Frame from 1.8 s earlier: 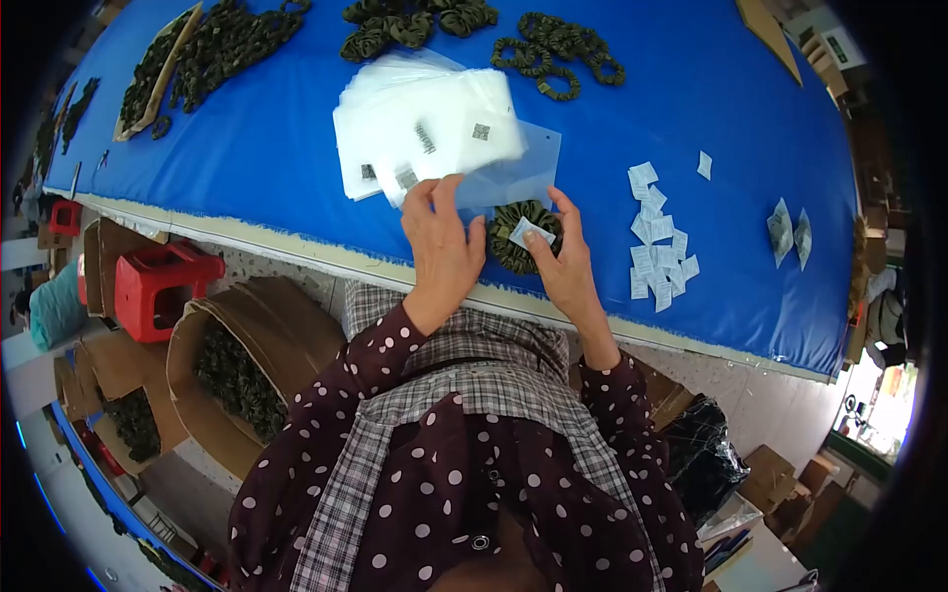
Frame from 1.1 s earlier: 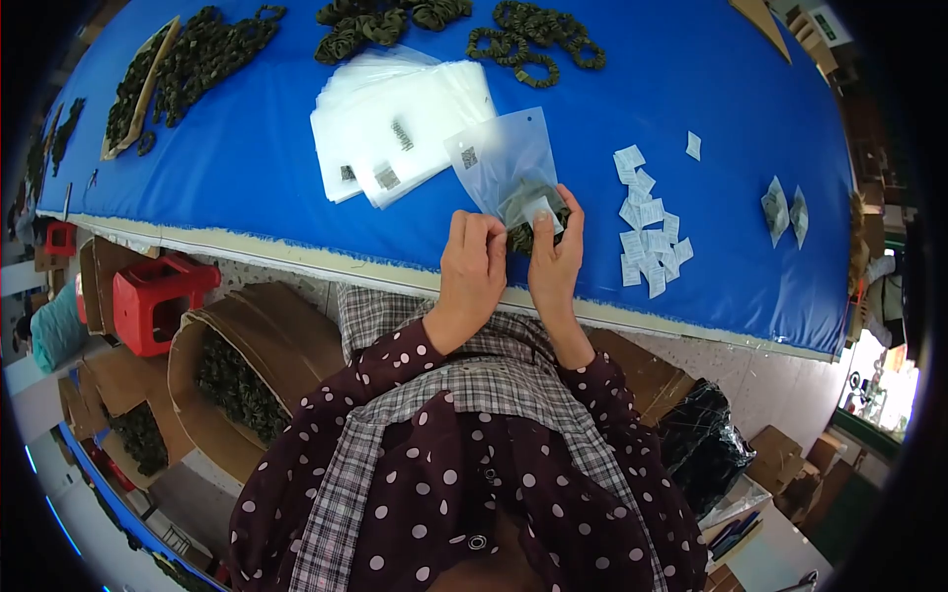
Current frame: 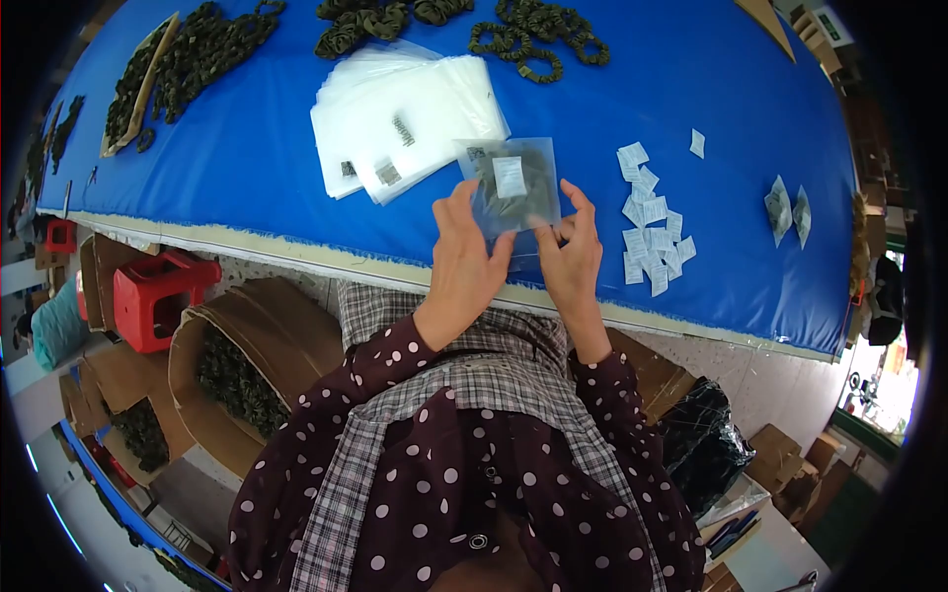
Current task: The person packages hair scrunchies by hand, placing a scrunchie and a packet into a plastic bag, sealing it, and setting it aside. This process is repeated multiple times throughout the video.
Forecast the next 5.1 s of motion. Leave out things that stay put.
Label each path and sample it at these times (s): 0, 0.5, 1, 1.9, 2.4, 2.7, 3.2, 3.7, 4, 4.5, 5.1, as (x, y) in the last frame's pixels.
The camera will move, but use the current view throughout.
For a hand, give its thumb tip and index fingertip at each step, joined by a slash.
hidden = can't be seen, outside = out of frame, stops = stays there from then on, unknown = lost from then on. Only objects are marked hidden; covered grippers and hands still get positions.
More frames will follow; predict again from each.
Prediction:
translucent plastic bag: (510, 192) (532, 209) (525, 211) (528, 220) (524, 214) (546, 147) (522, 229) (521, 233) (524, 222) (690, 149) (771, 120)
green scrunchie with white packet: (512, 182) (531, 192) (528, 195) (533, 210) (535, 204) (566, 156) (525, 220) (523, 226) (537, 219) (704, 146) hidden
left hand: (494, 224)/(481, 199) (500, 231)/(485, 199) (474, 259)/(473, 243) (480, 267)/(481, 254) (484, 247)/(496, 245) (524, 125)/(530, 123) (480, 249)/(475, 251) (479, 242)/(472, 232) (532, 255)/(522, 200) (536, 346)/(564, 303) (498, 54)/(495, 33)
right hand: (537, 222)/(568, 184) (556, 204)/(575, 152) (538, 248)/(538, 230) (749, 365)/(745, 365) (579, 266)/(576, 259) (637, 172)/(638, 167) (573, 254)/(572, 256) (570, 252)/(573, 248) (555, 257)/(574, 223) (714, 173)/(715, 166) (640, 154)/(636, 142)

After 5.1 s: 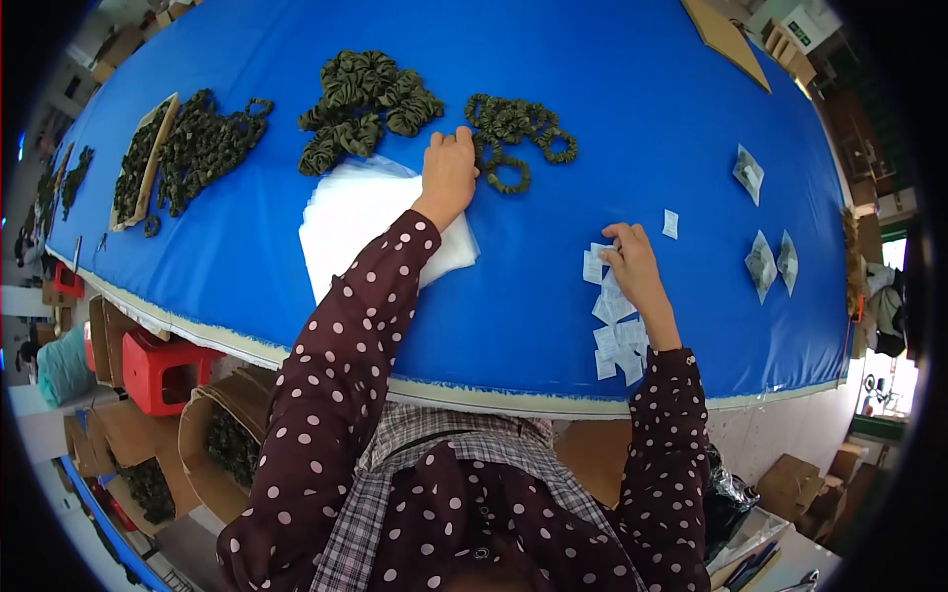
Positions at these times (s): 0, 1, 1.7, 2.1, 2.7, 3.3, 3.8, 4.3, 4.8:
translucent plastic bag: hidden hidden hidden (387, 254) (418, 300) (419, 295) (428, 299) (452, 290) (476, 279)
thin green scrunchie: (476, 147) (490, 258) hidden hidden hidden hidden hidden hidden hidden
small white packet: (598, 262) (502, 252) (472, 281) (471, 320) (533, 329) (505, 337) (483, 344) (486, 326) (511, 310)
large green scrunchie: (360, 135) (360, 133) (461, 275) (470, 320) (526, 329) (508, 337) (494, 344) (492, 335) (512, 329)
left hand: (467, 165)/(463, 143) (385, 137)/(386, 113) (443, 268)/(447, 249) (458, 326)/(460, 305) (444, 365)/(448, 340) (455, 329)/(450, 327) (456, 339)/(451, 337) (436, 353)/(431, 330) (467, 356)/(464, 324)
right hand: (609, 250)/(605, 238) (506, 255)/(504, 235) (484, 283)/(483, 259) (487, 315)/(492, 291) (536, 325)/(540, 302) unknown

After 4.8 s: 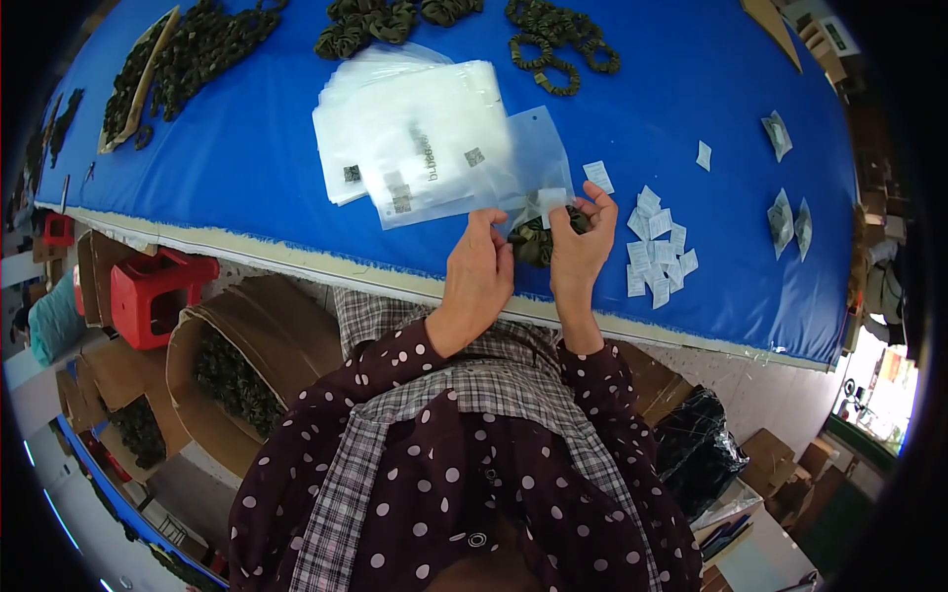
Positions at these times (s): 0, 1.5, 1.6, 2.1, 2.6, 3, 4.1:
translucent plastic bag: (518, 166) (528, 221) (529, 223) (526, 224) (525, 230) (528, 244) (520, 245)
small white packet: (552, 204) (537, 191) (536, 192) (527, 196) (527, 203) (534, 214) (525, 233)
large green scrunchie: (545, 231) (528, 205) (527, 205) (524, 210) (524, 217) (527, 228) (520, 238)
left hand: (498, 253)/(501, 215) (491, 245)/(479, 209) (500, 253)/(485, 219) (470, 275)/(468, 257) (475, 271)/(474, 268) (467, 284)/(472, 271) (479, 267)/(473, 267)
right hand: (548, 211)/(581, 187) (569, 264)/(582, 224) (562, 217)/(578, 164) (528, 267)/(530, 247) (498, 295)/(499, 297) (723, 364)/(722, 359) (568, 280)/(569, 279)

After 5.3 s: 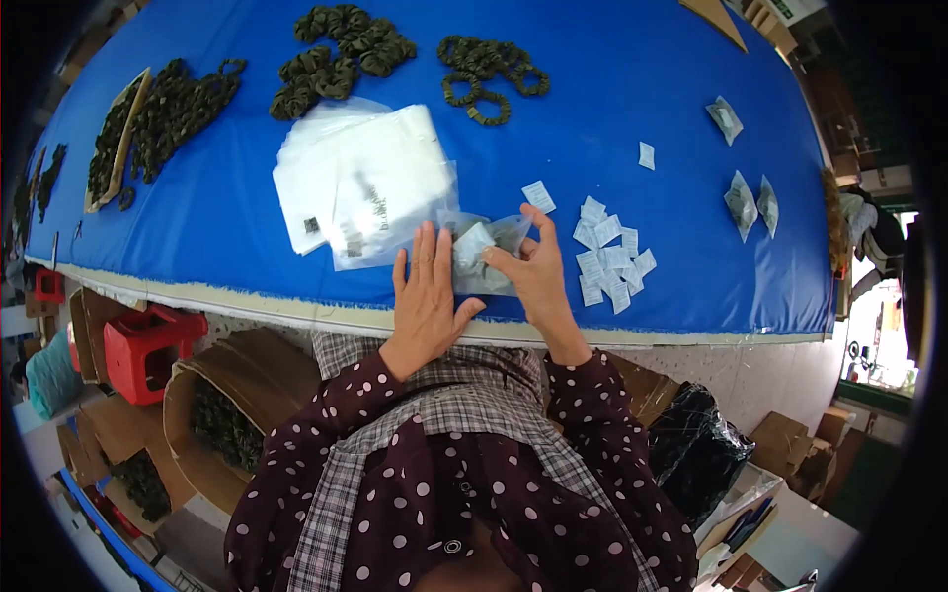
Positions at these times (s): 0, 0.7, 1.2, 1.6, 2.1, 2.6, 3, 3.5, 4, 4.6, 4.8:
translucent plastic bag: (486, 255) (744, 155) stops
translucent plastic bag: (390, 206) (390, 206) (390, 206) (390, 206) (390, 206) (390, 206) (390, 206) (392, 229) (393, 220) (398, 216) (399, 213)
thin green scrunchie: (461, 90) (463, 82) (478, 130) (459, 174) (458, 169) hidden hidden hidden hidden hidden hidden
small white packet: (647, 155) (641, 157) (603, 151) (509, 176) (490, 175) (455, 197) (483, 254) (499, 246) (481, 247) (460, 267) (450, 255)
large green scrunchie: (293, 101) (293, 101) (293, 101) (293, 101) (296, 82) (405, 184) (454, 252) (478, 245) (464, 244) (449, 266) (442, 257)
thin green scrunchie: (489, 108) (492, 105) (494, 122) (501, 126) stops
left hand: (484, 296)/(452, 234) (496, 125)/(499, 103) (465, 132)/(472, 132) (447, 178)/(456, 176) (311, 94)/(302, 79) (378, 184)/(387, 165) (434, 248)/(434, 232) (424, 285)/(423, 265) (422, 256)/(418, 250) (419, 261)/(416, 257) (421, 272)/(418, 261)
right hand: (490, 251)/(512, 214) (645, 148)/(656, 150) (604, 149)/(611, 145) (515, 169)/(513, 168) (478, 166)/(479, 152) (441, 185)/(441, 167) (478, 234)/(487, 205) (492, 236)/(496, 222) (463, 241)/(491, 217) (442, 258)/(457, 208) (436, 252)/(447, 205)

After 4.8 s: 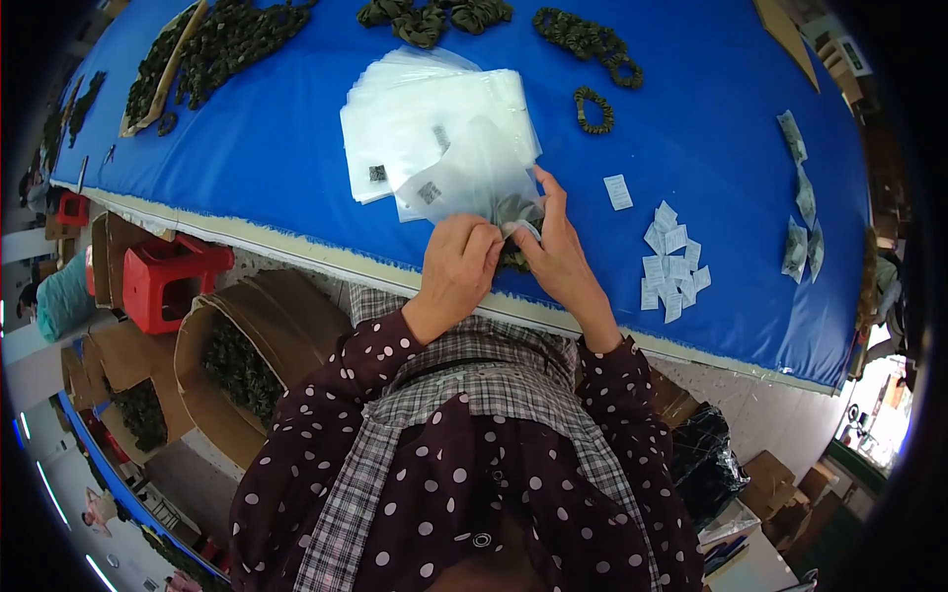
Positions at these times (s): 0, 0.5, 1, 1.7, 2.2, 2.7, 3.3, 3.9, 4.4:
translucent plastic bag: (471, 178) (520, 165) (543, 174) (538, 206) (549, 236) (545, 242) (550, 253) (564, 268) (615, 200)
small white packet: (520, 231) (548, 228) (570, 210) (553, 191) (559, 220) (553, 221) (552, 231) (569, 244) hidden
large green scrunchie: (517, 232) (538, 221) (553, 212) (540, 198) (548, 219) (545, 220) (548, 230) (561, 244) (612, 200)
left hand: (495, 245)/(497, 233) (496, 232)/(487, 207) (527, 253)/(529, 250) (520, 258)/(508, 233) (517, 277)/(500, 237) (496, 294)/(489, 265) (502, 286)/(504, 282) (503, 294)/(515, 289) (561, 176)/(564, 174)
right hand: (514, 226)/(533, 180) (542, 220)/(564, 185) (560, 207)/(591, 189) (555, 238)/(587, 211) (581, 239)/(594, 188) (557, 281)/(557, 263) (538, 315)/(540, 316) (615, 326)/(620, 311) (660, 224)/(662, 226)

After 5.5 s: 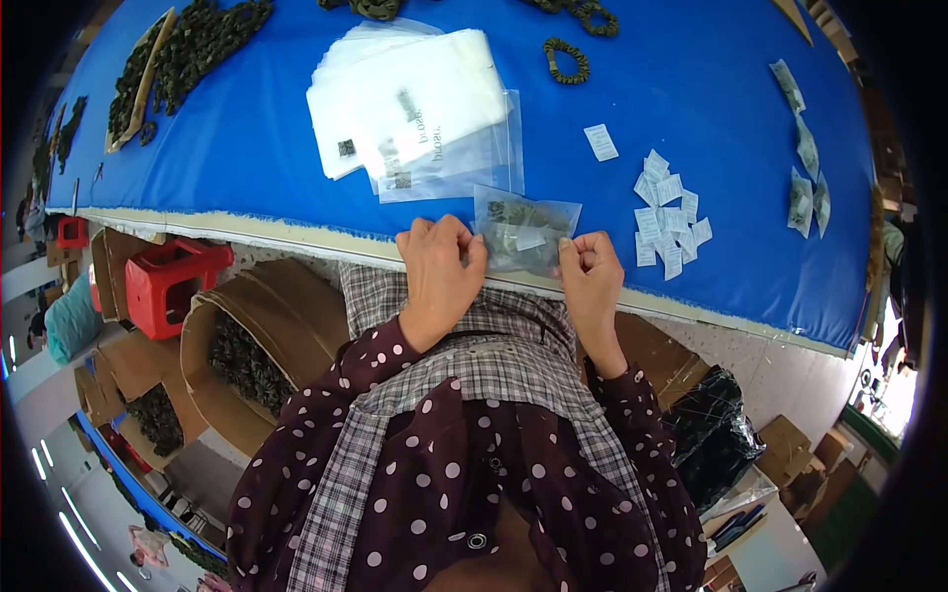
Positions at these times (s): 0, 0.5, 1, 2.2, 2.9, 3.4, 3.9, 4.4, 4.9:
translucent plastic bag: (524, 234) (537, 227) (766, 182) (786, 198) stops
large green scrunchie: (521, 237) (542, 231) (774, 180) hidden hidden hidden hidden hidden hidden
thin green scrunchie: (566, 61) (566, 61) (566, 61) (527, 147) (501, 133) (512, 108) (532, 129) hidden hidden
small white packet: (600, 142) (600, 142) (600, 142) (600, 142) (523, 132) (525, 99) (546, 121) (505, 174) (572, 195)
large green scrunchie: hidden outside outside outside outside outside outside (485, 168) (556, 192)
left hand: (471, 243)/(467, 240) (543, 260)/(516, 193) (549, 133)/(544, 90) (525, 133)/(528, 128) (497, 116)/(504, 113) (401, 12)/outside outside (480, 150)/(476, 127) (521, 189)/(506, 153)
right hand: (565, 249)/(568, 254) (541, 254)/(575, 212) (744, 187)/(782, 192) (565, 154)/(566, 152) (542, 129)/(550, 114) (525, 109)/(529, 101) (549, 124)/(551, 117) (520, 174)/(528, 154) (574, 185)/(573, 172)

